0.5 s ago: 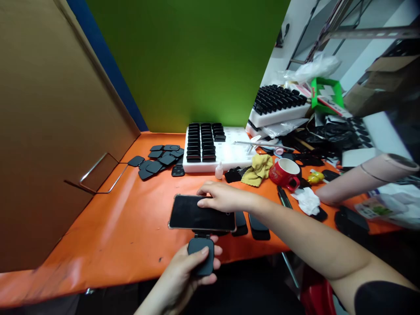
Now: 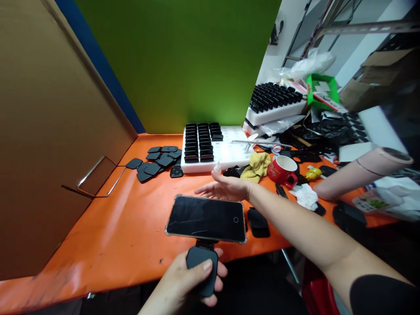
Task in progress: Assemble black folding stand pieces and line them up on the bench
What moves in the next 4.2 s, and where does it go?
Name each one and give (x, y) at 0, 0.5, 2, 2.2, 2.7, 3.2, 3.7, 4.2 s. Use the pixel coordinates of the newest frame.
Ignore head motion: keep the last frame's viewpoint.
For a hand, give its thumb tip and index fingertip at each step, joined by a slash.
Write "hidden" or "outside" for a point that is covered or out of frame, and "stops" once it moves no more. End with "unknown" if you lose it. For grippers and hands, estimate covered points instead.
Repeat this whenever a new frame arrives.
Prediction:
black smartphone in clear case: (207, 219) (204, 222) (203, 219) (204, 221) (205, 222) (204, 232) (205, 237) (203, 236)
black hinged folding stand: (203, 264) (203, 264) (203, 256) (203, 258) (204, 259) (201, 273) (199, 283) (197, 283)
left hand: (214, 260)/(220, 256) (216, 259)/(220, 255) (212, 248)/(215, 250) (212, 251)/(216, 251) (212, 251)/(215, 250) (212, 265)/(217, 265) (212, 277)/(218, 280) (211, 273)/(217, 272)
right hand: (212, 171)/(197, 197) (209, 176)/(197, 207) (210, 218)/(191, 200) (210, 221)/(192, 204) (208, 218)/(193, 200) (207, 182)/(192, 214) (206, 182)/(195, 215) (208, 186)/(197, 218)

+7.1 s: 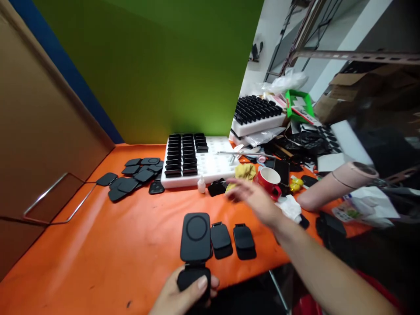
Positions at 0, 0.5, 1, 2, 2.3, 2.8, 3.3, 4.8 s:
black hinged folding stand: hidden (188, 269) (172, 245) (193, 264) (193, 265) (191, 270) (191, 275) (155, 242)
black and green utility knife: (272, 222) (272, 222) (272, 222) (272, 222) (272, 222) (272, 222) (272, 222) (193, 222)
thin glossy square cover plate: hidden hidden (176, 224) (197, 234) (196, 237) (192, 240) (193, 244) (155, 230)
right hand: (241, 183)/(234, 180) (186, 234)/(186, 242) outside/(156, 293) (198, 222)/(197, 235) (198, 226)/(196, 241) (210, 226)/(209, 246) (205, 232)/(207, 247) (201, 230)/(197, 228)

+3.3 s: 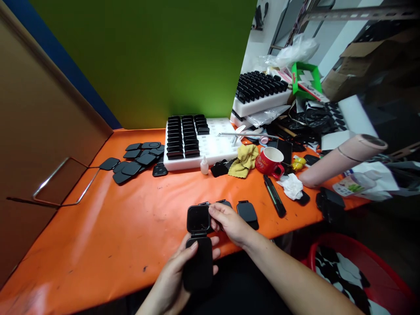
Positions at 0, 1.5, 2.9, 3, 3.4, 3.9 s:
black hinged folding stand: (198, 243) (163, 219) stops
black and green utility knife: (274, 196) (197, 199) (187, 193) stops
thin glossy square cover plate: (198, 219) (161, 209) stops
left hand: (199, 242)/(204, 232) (162, 236)/(159, 217) (161, 236)/(160, 217) (161, 236)/(160, 217) (160, 235)/(158, 224) (161, 235)/(160, 227)
right hand: (210, 207)/(212, 220) (205, 206)/(201, 205) (190, 192)/(195, 195) (191, 191)/(194, 193) (189, 190)/(194, 192) (190, 191)/(197, 197)

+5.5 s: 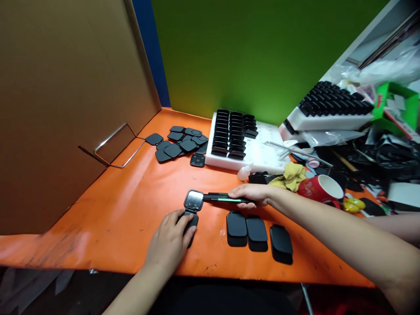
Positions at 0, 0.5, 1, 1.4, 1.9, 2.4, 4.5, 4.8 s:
black hinged folding stand: (192, 211) (187, 217) (188, 217) (190, 215) (185, 215) (185, 215) (209, 225) (247, 260)
black and green utility knife: (227, 199) (226, 200) (228, 200) (248, 204) (325, 239) (320, 233) (326, 232) (326, 232)
thin glossy square cover plate: (194, 200) (194, 196) (194, 197) (194, 196) (186, 191) (184, 192) (174, 191) (174, 191)
left hand: (191, 227)/(191, 219) (196, 203)/(193, 196) (194, 204)/(193, 196) (192, 206)/(191, 195) (181, 198)/(181, 196) (179, 195)/(178, 197) (225, 234)/(219, 225) (259, 267)/(255, 253)
right hand: (229, 195)/(238, 203) (229, 197)/(235, 205) (230, 198)/(235, 205) (257, 210)/(255, 214) (325, 238)/(321, 233) (324, 233)/(322, 223) (341, 281)/(331, 284) (309, 286)/(297, 290)

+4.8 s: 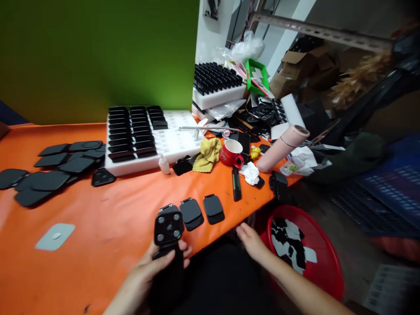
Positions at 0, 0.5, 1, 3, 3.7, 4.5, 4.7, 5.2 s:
black hinged folding stand: (168, 251) (173, 249) (166, 262) (155, 253) (160, 254) (160, 258) stops
small silver magnet rod: hidden (172, 251) (178, 236) (181, 213) (174, 226) (204, 213) (201, 212) (210, 232)
left hand: (175, 250)/(178, 238) (177, 271)/(172, 233) (171, 271)/(171, 235) (168, 247)/(168, 239) (169, 246)/(169, 235) (169, 247)/(171, 239) stops
right hand: (237, 228)/(233, 237) (175, 255)/(176, 258) (181, 239)/(176, 243) (187, 215)/(184, 223) (180, 225)/(177, 236) (193, 219)/(194, 225) (191, 217)/(190, 225) (213, 234)/(207, 243)

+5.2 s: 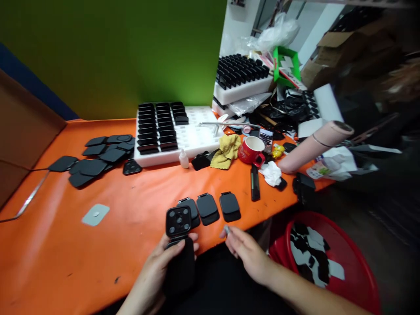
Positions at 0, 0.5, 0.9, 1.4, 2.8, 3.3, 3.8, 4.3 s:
black hinged folding stand: (179, 246) (201, 249) (199, 241) (188, 229) (186, 263) (181, 256) (182, 240) (119, 211)
black and green utility knife: (255, 182) (255, 182) (255, 182) (255, 182) (255, 182) (255, 182) (256, 182) (249, 197)
small silver magnet rod: (227, 229) (259, 230) (257, 228) hidden hidden hidden hidden hidden
left hand: (187, 240)/(189, 232) (207, 244)/(207, 231) (195, 236)/(207, 226) (186, 234)/(193, 222) (171, 230)/(185, 221) (178, 230)/(179, 221) (173, 222)/(172, 218) (105, 231)/(103, 219)
right hand: (231, 232)/(224, 240) (257, 227)/(257, 238) (245, 237)/(241, 239) (200, 242)/(200, 252) (199, 225)/(187, 228) (193, 210)/(186, 209) (255, 183)/(259, 173) (251, 197)/(247, 196)

